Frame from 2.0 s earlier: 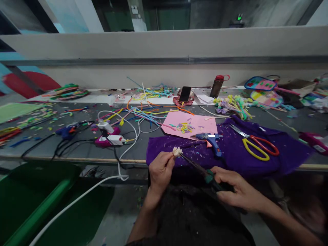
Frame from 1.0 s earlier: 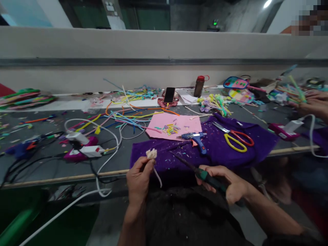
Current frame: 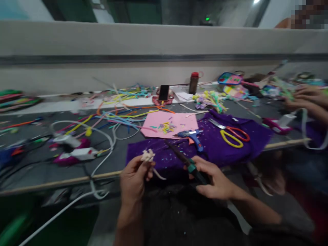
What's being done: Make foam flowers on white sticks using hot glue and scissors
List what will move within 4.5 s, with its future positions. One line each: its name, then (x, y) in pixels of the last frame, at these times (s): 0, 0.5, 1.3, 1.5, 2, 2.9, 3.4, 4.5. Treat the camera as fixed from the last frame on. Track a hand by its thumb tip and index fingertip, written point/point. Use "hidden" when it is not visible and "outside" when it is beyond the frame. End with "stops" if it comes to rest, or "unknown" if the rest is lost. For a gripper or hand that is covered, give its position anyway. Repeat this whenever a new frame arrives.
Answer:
white flower on a white stem: (148, 156) (150, 159) (153, 160) (153, 161) (156, 162) stops
green-handled long-nose pliers: (191, 166) (189, 175) (191, 173) (191, 175) (191, 175) (192, 175) stops
left hand: (148, 161)/(146, 157) (149, 163)/(153, 164) (151, 165)/(155, 167) (151, 166)/(155, 167) (154, 167)/(157, 168) (154, 166)/(157, 167) (154, 166)/(158, 168) (156, 168)/(159, 173)
right hand: (197, 189)/(191, 180) (198, 194)/(197, 190) (200, 192)/(199, 187) (200, 194)/(201, 188) (200, 192)/(200, 188) (204, 193)/(206, 189) stops

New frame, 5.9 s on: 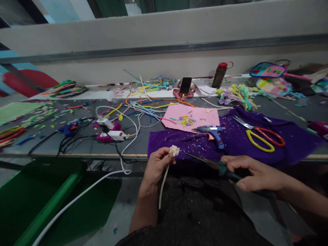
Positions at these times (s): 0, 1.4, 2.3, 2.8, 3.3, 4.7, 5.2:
green-handled long-nose pliers: (222, 169) (209, 171) (211, 175) (208, 173) (209, 173) (219, 176) (219, 174)
right hand: (238, 189)/(240, 183) (219, 191)/(223, 186) (221, 196)/(224, 191) (218, 194)/(224, 190) (219, 191)/(224, 191) (232, 200)/(236, 192) (232, 198)/(236, 192)

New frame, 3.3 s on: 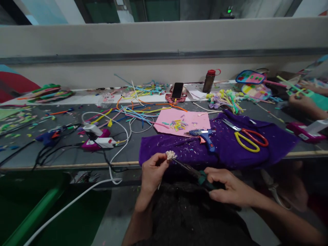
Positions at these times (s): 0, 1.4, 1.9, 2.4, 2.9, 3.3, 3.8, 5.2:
green-handled long-nose pliers: (202, 178) (211, 180) (211, 178) (216, 181) (211, 179) (209, 179) (208, 179) (209, 175)
right hand: (212, 195)/(217, 194) (224, 203)/(227, 195) (223, 201)/(227, 195) (224, 202)/(231, 197) (221, 199)/(224, 195) (218, 199)/(222, 195) (217, 198)/(222, 194) (220, 190)/(221, 190)

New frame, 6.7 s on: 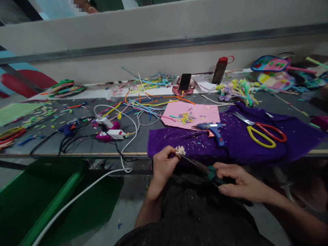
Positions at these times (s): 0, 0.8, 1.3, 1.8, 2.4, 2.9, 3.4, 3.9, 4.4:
white flower on a white stem: (180, 151) (174, 146) (177, 147) (176, 147) (165, 140) (171, 137) (174, 136) (198, 147) (201, 148)
green-handled long-nose pliers: (211, 173) (215, 171) (213, 170) (212, 169) (211, 167) (221, 123) (224, 124) (228, 127) (228, 127)
left hand: (178, 155)/(176, 156) (173, 151)/(175, 153) (176, 152)/(178, 159) (177, 152)/(178, 157) (167, 145)/(169, 147) (172, 142)/(177, 145) (173, 141)/(177, 145) (197, 151)/(196, 156) (201, 153)/(201, 159)
right hand: (220, 189)/(226, 190) (223, 191)/(231, 188) (221, 189)/(228, 186) (220, 189)/(227, 186) (217, 185)/(224, 183) (223, 133)/(228, 134) (225, 130)/(229, 131) (199, 159)/(192, 138) (198, 152)/(195, 149)

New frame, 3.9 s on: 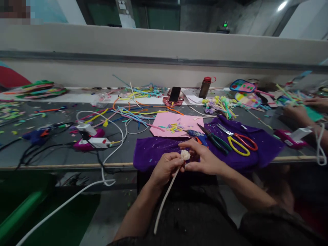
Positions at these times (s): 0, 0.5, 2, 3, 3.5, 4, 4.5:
white flower on a white stem: (185, 156) (188, 157) (165, 143) (170, 146) (190, 152) (190, 153) (187, 153)
left hand: (184, 160)/(184, 165) (188, 162)/(188, 169) (171, 148)/(170, 146) (175, 152)/(173, 152) (189, 163)/(186, 144) (186, 152)/(188, 147) (191, 159)/(191, 150)
right hand: (185, 167)/(180, 148) (185, 161)/(183, 158) (171, 151)/(172, 156) (174, 155)/(176, 161) (194, 159)/(195, 165) (192, 160)/(193, 165) (189, 160)/(192, 169)

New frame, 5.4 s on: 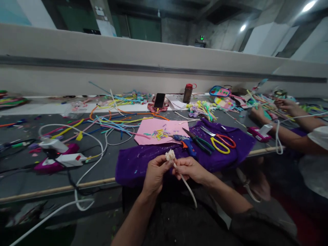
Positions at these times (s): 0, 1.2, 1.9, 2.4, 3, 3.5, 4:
white flower on a white stem: (170, 156) (168, 158) (156, 165) (158, 166) stops
green-handled long-nose pliers: (197, 140) (209, 148) (194, 176) stops
left hand: (174, 162)/(174, 160) (172, 162)/(169, 160) (157, 170)/(153, 167) (158, 171)/(156, 170) stops
right hand: (175, 170)/(173, 175) (214, 163)/(208, 159) (201, 192)/(199, 188) (201, 194)/(199, 190) (203, 193)/(202, 190) stops

